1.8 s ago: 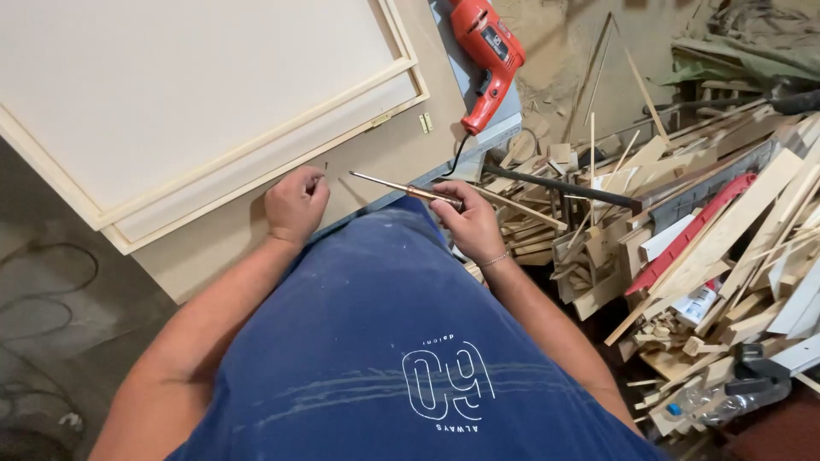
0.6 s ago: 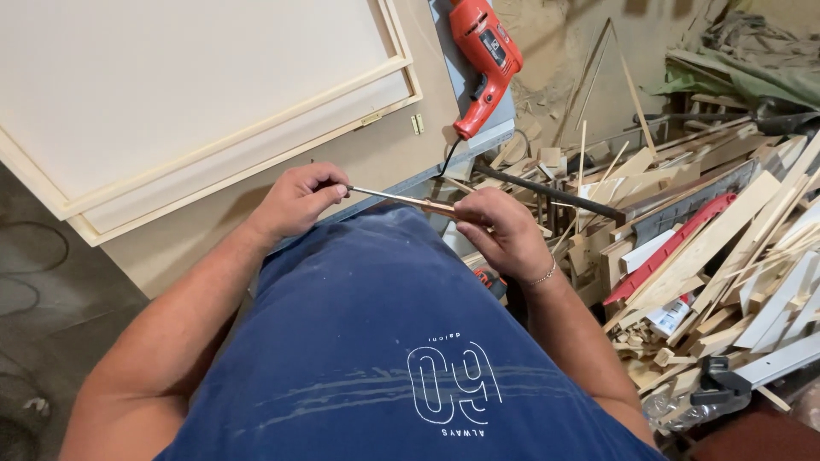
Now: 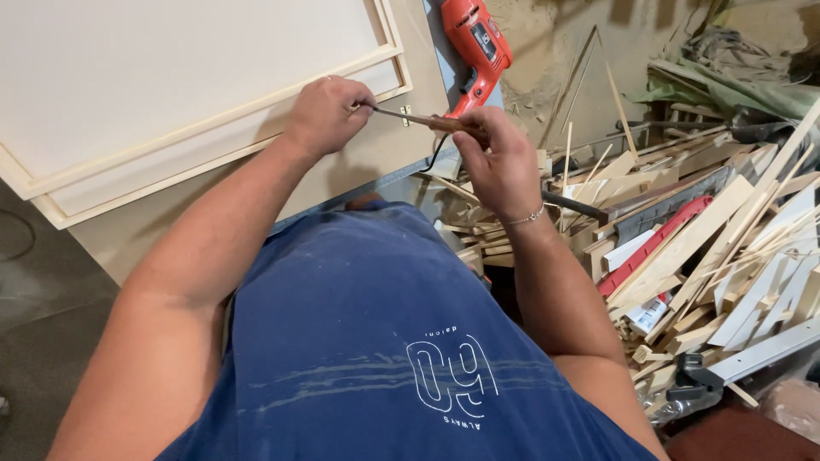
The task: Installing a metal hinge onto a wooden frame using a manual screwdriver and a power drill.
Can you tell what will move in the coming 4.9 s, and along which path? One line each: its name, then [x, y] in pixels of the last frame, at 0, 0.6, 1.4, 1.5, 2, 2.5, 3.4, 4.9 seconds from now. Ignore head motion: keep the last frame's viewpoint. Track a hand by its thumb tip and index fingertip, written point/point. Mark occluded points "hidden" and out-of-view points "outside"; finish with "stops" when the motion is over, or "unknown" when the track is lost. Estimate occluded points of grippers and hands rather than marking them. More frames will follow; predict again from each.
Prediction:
screwdriver with brown handle: [430, 122] [411, 101] [403, 103] [403, 102] [393, 103] [383, 102] [389, 94] [396, 98]
left hand: [367, 108]/[373, 108] [357, 103]/[372, 104] [360, 102]/[372, 104] [359, 103]/[372, 104] [363, 115]/[352, 115] stops
right hand: [461, 135]/[461, 126] [434, 105]/[436, 93] [423, 106]/[427, 95] [420, 105]/[426, 94] [398, 109]/[438, 101] [389, 110]/[423, 96] [402, 97]/[427, 80] [412, 105]/[439, 87]

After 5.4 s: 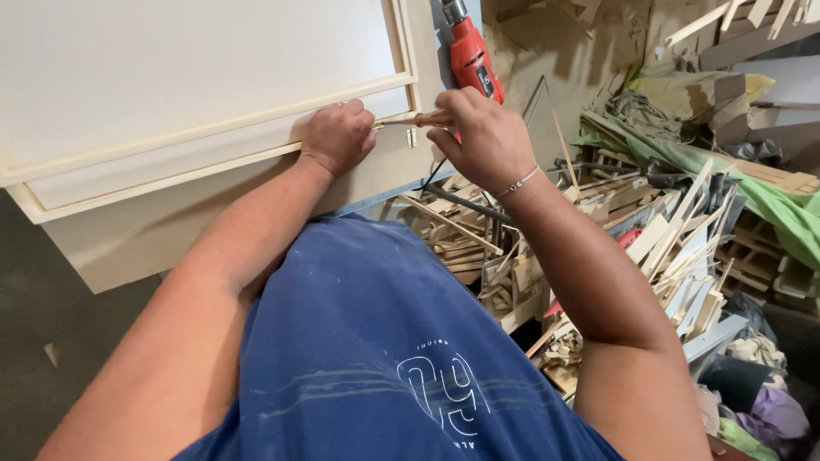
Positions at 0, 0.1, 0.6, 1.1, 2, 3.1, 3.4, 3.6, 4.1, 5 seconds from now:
screwdriver with brown handle: [420, 119] [415, 125] [420, 123] [423, 122] [429, 124] [426, 125] [429, 133] [417, 137] [477, 189] [419, 164]
right hand: [431, 133]/[441, 108] [441, 138]/[425, 123] [436, 131]/[455, 121] [445, 114]/[454, 123] [448, 133]/[451, 101] [445, 142]/[438, 123] [449, 149]/[437, 125] [439, 161]/[425, 146] [478, 187]/[476, 181] [452, 150]/[440, 162]

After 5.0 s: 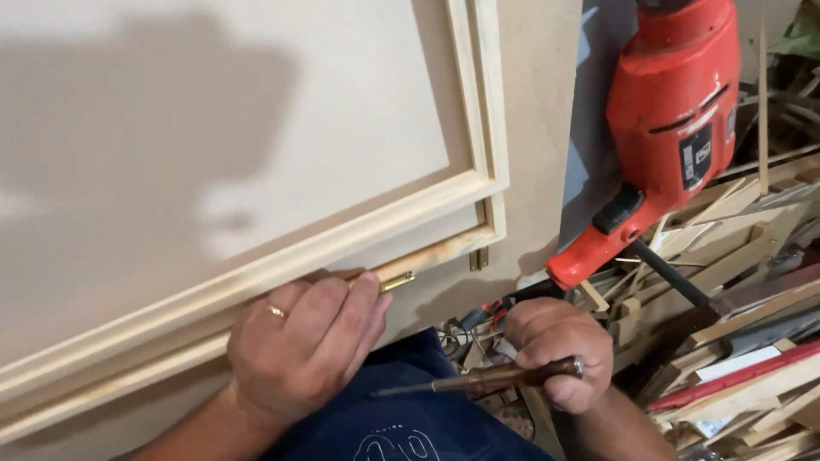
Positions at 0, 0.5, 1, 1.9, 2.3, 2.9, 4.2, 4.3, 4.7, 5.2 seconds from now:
screwdriver with brown handle: [471, 382] [530, 374] [512, 400] outside [496, 396] [505, 354] [482, 423] [464, 444] [478, 416] [511, 338]
left hand: [392, 293]/[372, 278] [366, 305]/[347, 295] [370, 288]/[343, 286] [381, 260]/[356, 266] [395, 251]/[376, 254] [402, 246]/[385, 250] [396, 244]/[382, 244] stops
right hand: [551, 384]/[521, 364] [635, 420]/[623, 383] [618, 453]/[605, 417] outside [524, 460]/[541, 368] [507, 402]/[540, 303] outside/[520, 456] outside outside/[521, 435] [538, 376]/[524, 311]

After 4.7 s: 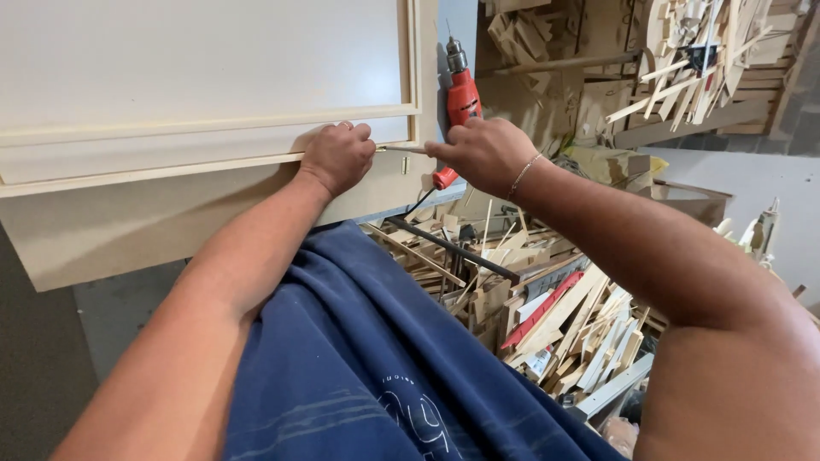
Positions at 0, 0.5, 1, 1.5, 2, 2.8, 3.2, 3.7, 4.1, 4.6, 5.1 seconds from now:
screwdriver with brown handle: [425, 151] [430, 153] [429, 151] [417, 151] [423, 149] [417, 215] [417, 217] [406, 218] [391, 224] [423, 217] [426, 214]
small dark screw: hidden hidden hidden hidden hidden [311, 167] hidden hidden hidden hidden [358, 180]
left hand: [369, 152]/[361, 152] [367, 150]/[362, 152] [369, 154]/[364, 155] [368, 155]/[362, 156] [364, 151]/[355, 149] [294, 204]/[275, 206] [298, 176]/[293, 182] [303, 177]/[297, 184] [305, 176]/[301, 175] [350, 182]/[349, 177] [356, 181]/[357, 178]
right hand: [459, 161]/[440, 152] [441, 159]/[432, 146] [438, 159]/[431, 147] [457, 170]/[430, 158] [436, 166]/[435, 152] [422, 243]/[428, 227] [422, 242]/[426, 228] [413, 241]/[416, 227] [400, 250]/[407, 229] [457, 235]/[453, 224] [463, 229]/[458, 218]

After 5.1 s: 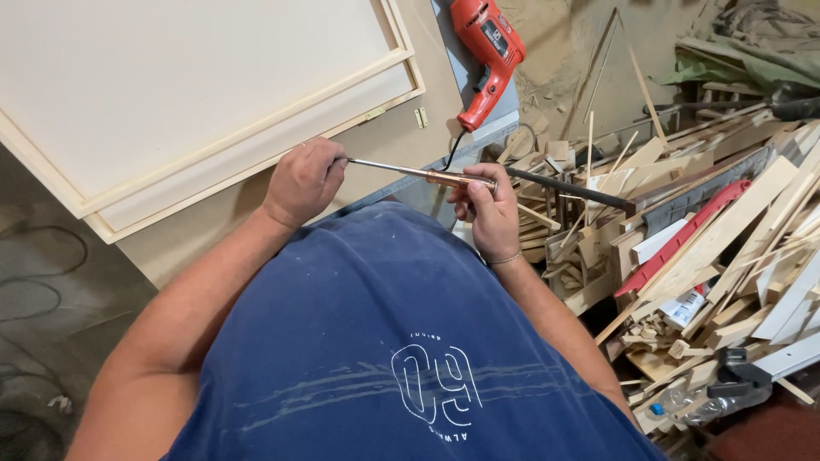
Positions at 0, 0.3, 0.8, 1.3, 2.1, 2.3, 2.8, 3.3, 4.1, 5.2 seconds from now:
screwdriver with brown handle: [427, 174] [428, 170] [427, 179] [428, 186] [458, 120] [455, 118] [442, 110] [437, 112] [420, 115] [414, 116]
small dark screw: [346, 159] [348, 156] [352, 171] [355, 186] [387, 102] [381, 103] [368, 100] [369, 108] [362, 117] [364, 117]
left hand: [345, 160]/[343, 158] [345, 160]/[343, 157] [344, 173]/[340, 174] [349, 187]/[346, 186] [365, 125]/[359, 118] [368, 123]/[360, 127] [366, 122]/[360, 129] [366, 124]/[360, 130] [368, 125]/[360, 120] [363, 118]/[361, 127]
right hand: [474, 181]/[469, 169] [475, 178]/[470, 166] [469, 185]/[466, 169] [470, 193]/[467, 178] [496, 133]/[500, 119] [490, 130]/[493, 115] [475, 119]/[480, 104] [471, 119]/[473, 106] [452, 119]/[451, 103] [442, 122]/[443, 111]

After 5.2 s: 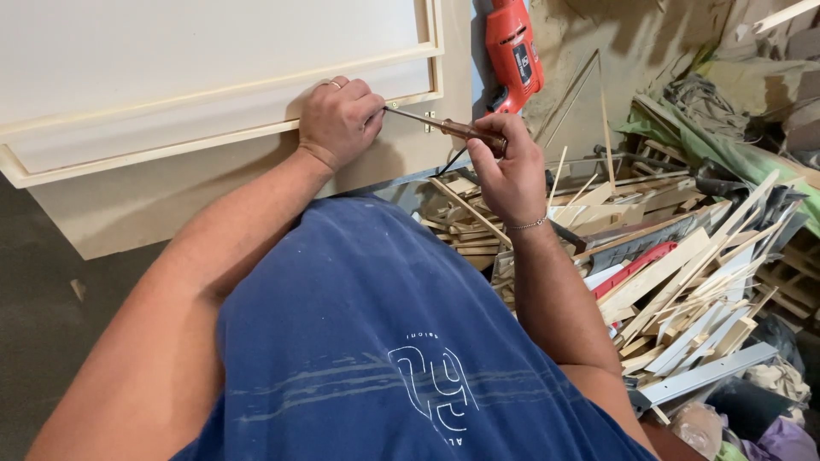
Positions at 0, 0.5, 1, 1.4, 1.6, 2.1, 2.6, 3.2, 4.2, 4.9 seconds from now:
screwdriver with brown handle: [446, 125] [438, 129] [444, 127] [451, 128] [471, 125] [482, 131] [487, 132] [460, 125] [436, 114] [426, 121]
small dark screw: [384, 108] [385, 109] [381, 109] [384, 106] [405, 96] [430, 95] [440, 94] [394, 104] hidden hidden
right hand: [474, 141]/[478, 129] [462, 145]/[466, 135] [475, 140]/[478, 129] [483, 143]/[486, 133] [504, 145]/[506, 135] [509, 147]/[515, 136] [511, 148]/[514, 139] [480, 141]/[484, 123] [451, 127]/[465, 107] [431, 131]/[462, 112]

